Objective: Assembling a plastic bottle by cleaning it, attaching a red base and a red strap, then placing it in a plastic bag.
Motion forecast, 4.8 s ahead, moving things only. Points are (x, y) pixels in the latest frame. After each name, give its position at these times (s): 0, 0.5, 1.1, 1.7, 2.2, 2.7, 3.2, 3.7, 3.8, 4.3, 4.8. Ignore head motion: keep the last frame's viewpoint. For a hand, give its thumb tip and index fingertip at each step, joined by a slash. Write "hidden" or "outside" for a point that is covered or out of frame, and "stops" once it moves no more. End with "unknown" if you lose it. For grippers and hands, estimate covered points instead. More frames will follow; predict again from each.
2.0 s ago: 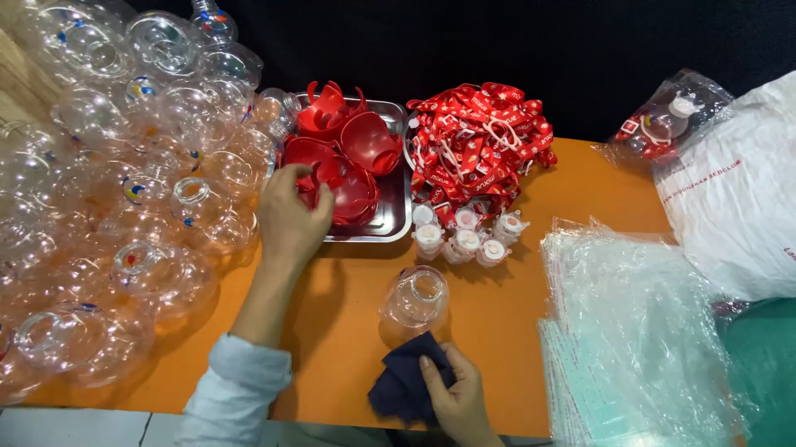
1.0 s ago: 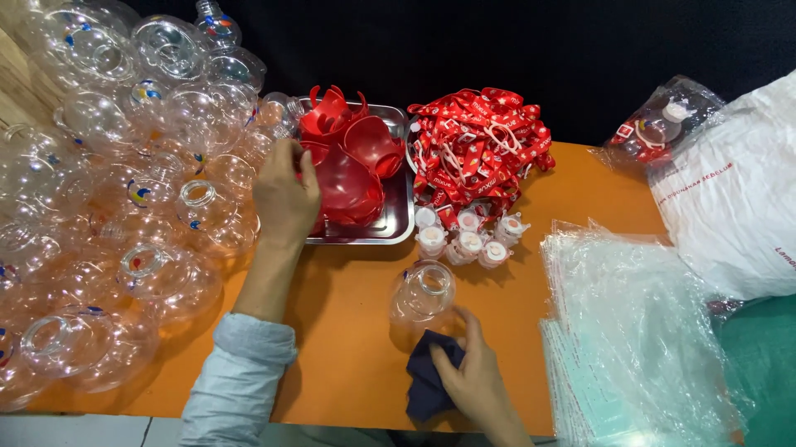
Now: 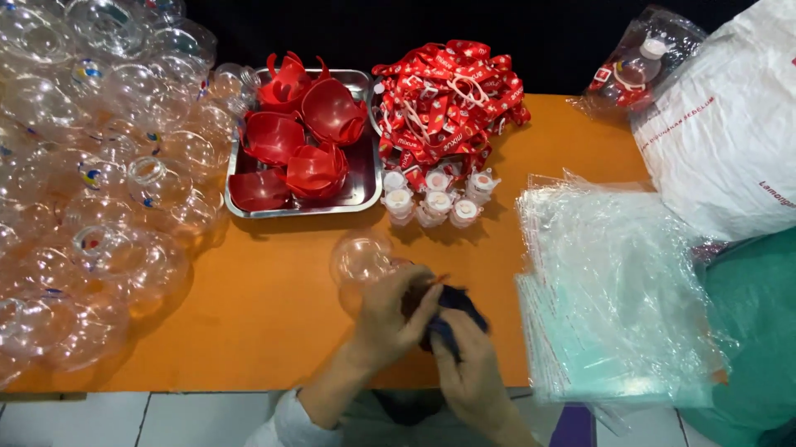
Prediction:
dark blue cloth: (454, 317) (459, 326) (466, 331) (448, 335) (471, 301) (443, 275) (436, 271) (438, 264) (430, 275) (438, 282) (433, 278)
red curved plastic base: (420, 296) (434, 302) (440, 303) (424, 304) (436, 287) (429, 279) (428, 276) (427, 281) (424, 273) stops
clear plastic bottle: (364, 263) (383, 265) (331, 256) (334, 243) stops
left hand: (439, 289)/(432, 283) (365, 266)/(401, 234) (351, 273)/(312, 236) (422, 314)/(406, 274) (442, 245)/(473, 263) (425, 232)/(459, 249) (432, 236)/(451, 254) (424, 240)/(438, 254) (432, 237)/(450, 256) (431, 236)/(460, 252) (424, 239)/(455, 256)
right hand: (436, 333)/(426, 316) (438, 340)/(438, 326) (441, 337)/(446, 315) (431, 340)/(433, 323) (446, 319)/(436, 295) (448, 281)/(447, 275) (422, 273)/(421, 265) (423, 267)/(424, 259) (426, 286)/(418, 274) (432, 294)/(420, 283) (418, 304)/(414, 293)

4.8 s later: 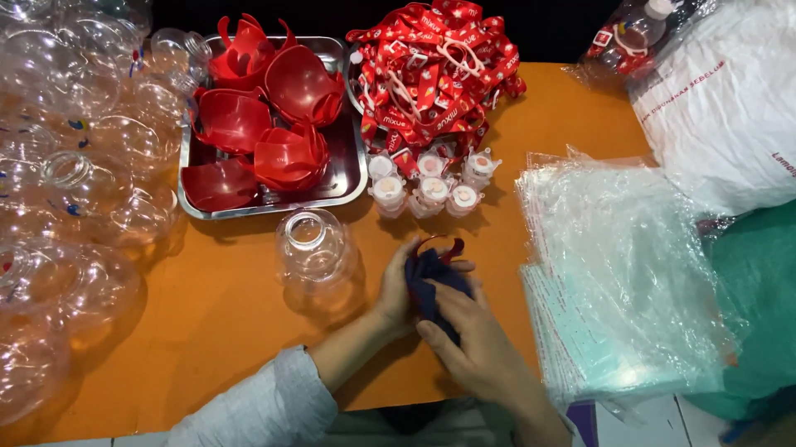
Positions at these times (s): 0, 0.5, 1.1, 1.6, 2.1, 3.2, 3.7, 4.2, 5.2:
dark blue cloth: (434, 286) (436, 284) (439, 273) (463, 251) (430, 276) (435, 272) (442, 275) (445, 264) (435, 278)
red curved plastic base: (417, 272) (423, 278) (424, 286) (434, 283) (420, 283) stops
left hand: (418, 236)/(453, 254) (422, 236)/(457, 252) (422, 236)/(452, 245) (421, 234)/(442, 251) (418, 239)/(448, 249) (427, 235)/(453, 245) (429, 235)/(444, 247) (425, 236)/(444, 247) (431, 245)/(466, 254)
right hand: (420, 321)/(412, 303) (411, 334)/(406, 284) (436, 293)/(431, 278) (468, 255)/(468, 253) (426, 291)/(421, 290) (443, 280)/(439, 271) (461, 248)/(447, 257) (449, 272)/(459, 251) (435, 299)/(423, 284)

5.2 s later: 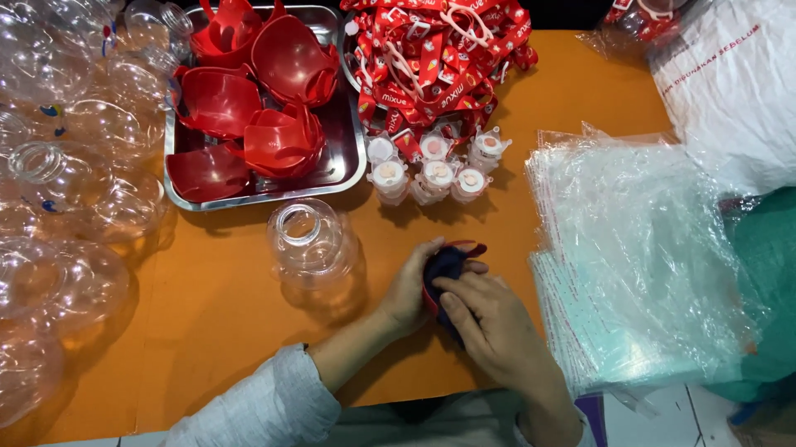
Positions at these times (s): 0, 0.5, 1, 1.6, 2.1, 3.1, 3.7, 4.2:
dark blue cloth: (444, 276) (442, 266) (448, 268) (525, 259) (529, 260) (467, 255) (514, 244) (506, 241)
red curved plastic base: (433, 281) (429, 276) (433, 276) (475, 264) (468, 253) (480, 247) (475, 267) (471, 267)
left hand: (439, 239)/(477, 248) (426, 229)/(461, 247) (429, 229)/(461, 243) (447, 230)/(455, 248) (439, 237)/(457, 251) (452, 258)/(458, 278) (462, 252)/(481, 256) (458, 250)/(479, 260)
right hand: (444, 299)/(431, 281) (428, 329)/(417, 284) (424, 326)/(414, 292) (502, 279)/(516, 269) (459, 304)/(508, 264) (452, 296)/(471, 246) (518, 273)/(515, 247) (508, 277)/(514, 243)

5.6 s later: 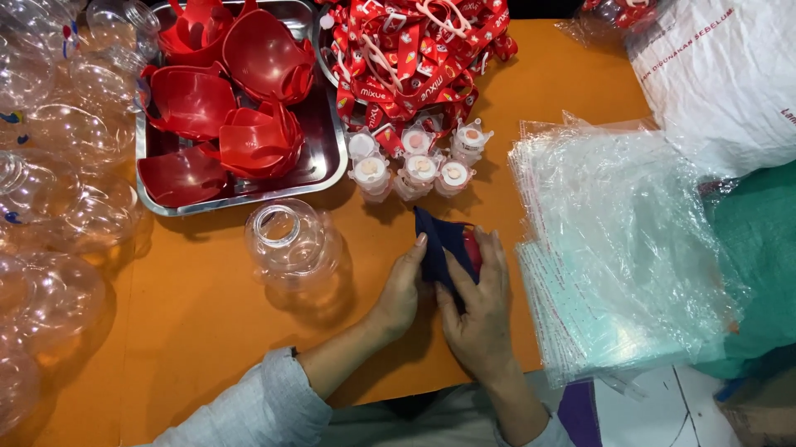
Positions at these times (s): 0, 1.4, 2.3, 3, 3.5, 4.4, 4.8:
dark blue cloth: (442, 252) (474, 251) (440, 270) (439, 253) (451, 254) (523, 222) (457, 252)
red curved plastic base: (464, 252) (436, 260) (467, 233) hidden hidden (469, 270) (445, 239)
left hand: (422, 236)/(459, 243) (421, 236)/(439, 238) (457, 302)/(469, 282) (465, 315)/(450, 326) (468, 313)/(466, 315) (472, 297)/(472, 297) (456, 293)/(460, 296)
right hand: (442, 282)/(444, 247) (468, 278)/(483, 240) (459, 318)/(451, 282) (443, 259)/(430, 235) (443, 242)/(444, 242) (556, 226)/(551, 219) (465, 276)/(470, 231)

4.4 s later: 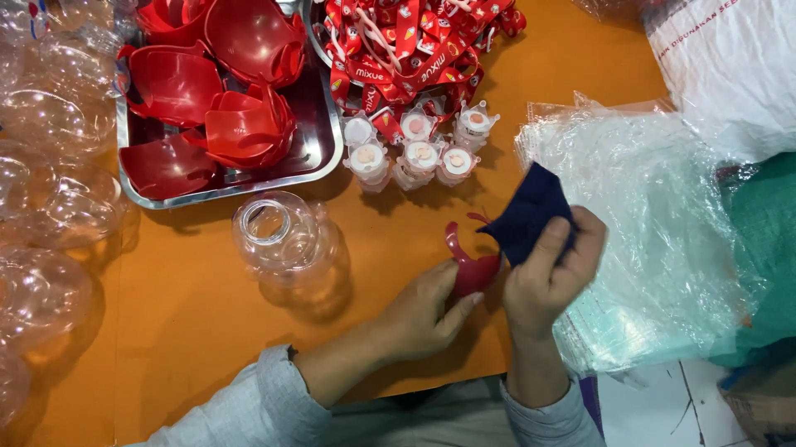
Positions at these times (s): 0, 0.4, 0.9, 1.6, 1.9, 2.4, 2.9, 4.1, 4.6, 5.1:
dark blue cloth: (530, 217) (459, 250) (477, 236) (456, 272) (479, 254) (457, 283) (472, 275) (481, 278) (519, 271) (471, 301)
red curved plastic base: (471, 267) (446, 233) (462, 265) (461, 241) (449, 253) (465, 248) (449, 247) (448, 279) (465, 289) (447, 291)
left hand: (474, 296)/(474, 296) (457, 291)/(461, 294) (471, 300)/(464, 304) (463, 282)/(472, 270) (443, 253)/(461, 250) (444, 242)/(451, 269) (430, 235)/(443, 252) (445, 254)/(429, 297) (443, 254)/(448, 288) (432, 240)/(453, 258)
right hand: (566, 222)/(560, 214) (467, 276)/(473, 227) (479, 229)/(467, 208) (468, 303)/(463, 272) (465, 275)/(484, 225) (424, 331)/(438, 277) (440, 302)/(486, 247) (488, 279)/(484, 242) (533, 272)/(494, 284) (457, 313)/(442, 317)

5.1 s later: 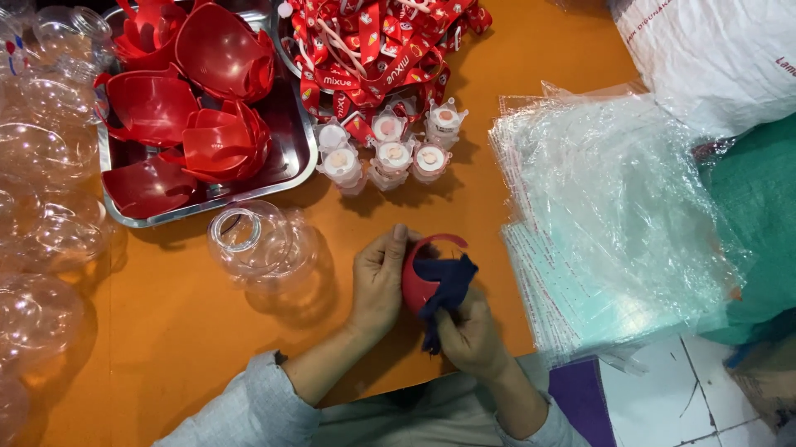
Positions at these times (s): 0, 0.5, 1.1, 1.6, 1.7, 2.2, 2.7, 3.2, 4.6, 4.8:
dark blue cloth: (445, 288) (446, 273) (443, 276) (450, 271) (451, 268) (479, 275) (422, 282) stops
red curved plastic base: (420, 279) (428, 280) (428, 289) (433, 288) (425, 284) (409, 335) (341, 394) (323, 381) (313, 316) (315, 320)
clear plastic bottle: (259, 243) (259, 243) (259, 243) (259, 243) (259, 243) (259, 243) (259, 243) (259, 243) (282, 263) (283, 264)
left hand: (400, 231)/(426, 248) (457, 286)/(455, 255) (451, 279)/(459, 263) (454, 290)/(457, 253) (451, 295)/(439, 251) (448, 351)/(402, 309) (360, 397)/(327, 379) (302, 389)/(306, 392) (279, 296)/(242, 249) (278, 299)/(239, 252)
right hand: (433, 302)/(421, 307) (423, 316)/(415, 308) (424, 310)/(417, 312) (441, 305)/(428, 310) (445, 301)/(433, 304) (461, 282)/(494, 247) (432, 380)/(409, 344) (328, 338)/(324, 352) (315, 254)/(319, 276) (316, 255)/(319, 277)

